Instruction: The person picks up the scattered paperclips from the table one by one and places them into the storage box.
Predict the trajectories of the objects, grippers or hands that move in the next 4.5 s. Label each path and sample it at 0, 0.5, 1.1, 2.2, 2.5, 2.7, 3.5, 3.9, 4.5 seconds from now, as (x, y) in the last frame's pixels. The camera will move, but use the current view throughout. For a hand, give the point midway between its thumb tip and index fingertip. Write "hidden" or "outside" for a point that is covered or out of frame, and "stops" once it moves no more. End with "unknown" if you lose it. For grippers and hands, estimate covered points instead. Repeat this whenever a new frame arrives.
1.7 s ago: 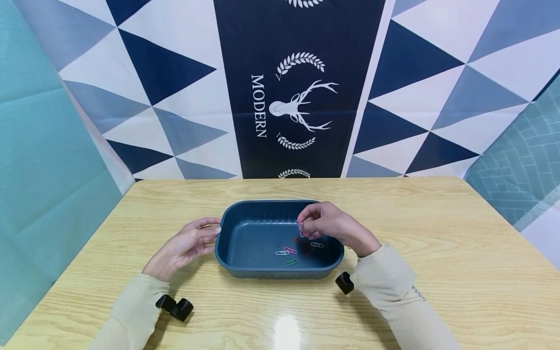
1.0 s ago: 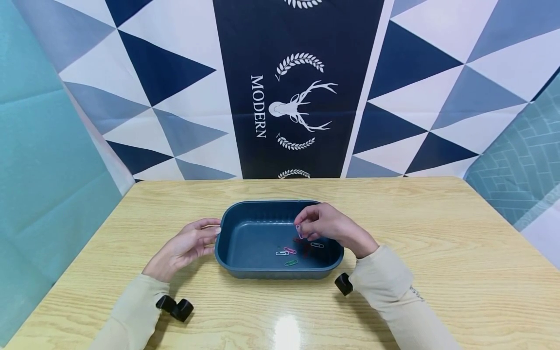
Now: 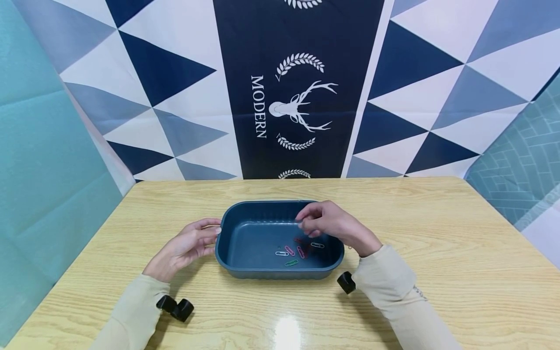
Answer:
right hand: (308, 224) (314, 219) (330, 214) (356, 222) (360, 229) (361, 234) (363, 243) (366, 241) (366, 236)

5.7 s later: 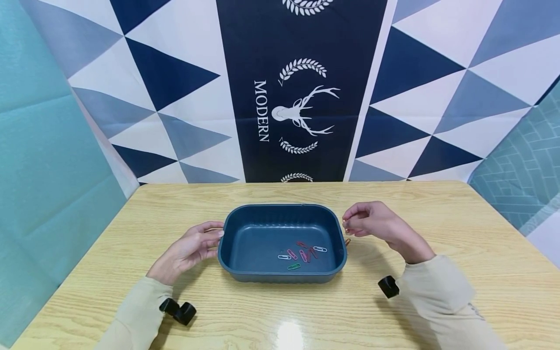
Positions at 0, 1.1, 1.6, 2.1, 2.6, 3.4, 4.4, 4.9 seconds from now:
red paperclip: (345, 226) (308, 225) (308, 227) (306, 243) stops
right hand: (353, 222) (316, 224) (316, 225) (317, 223) (316, 223) (334, 215) (359, 227) (358, 236)

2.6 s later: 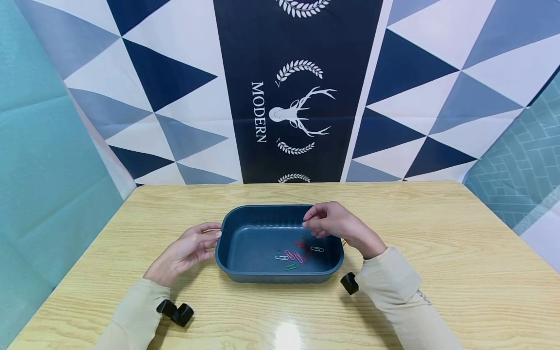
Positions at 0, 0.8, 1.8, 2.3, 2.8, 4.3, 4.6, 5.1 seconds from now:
right hand: (313, 223) (331, 215) (356, 226) (355, 236) (355, 241) (367, 244) (365, 245) (364, 247)

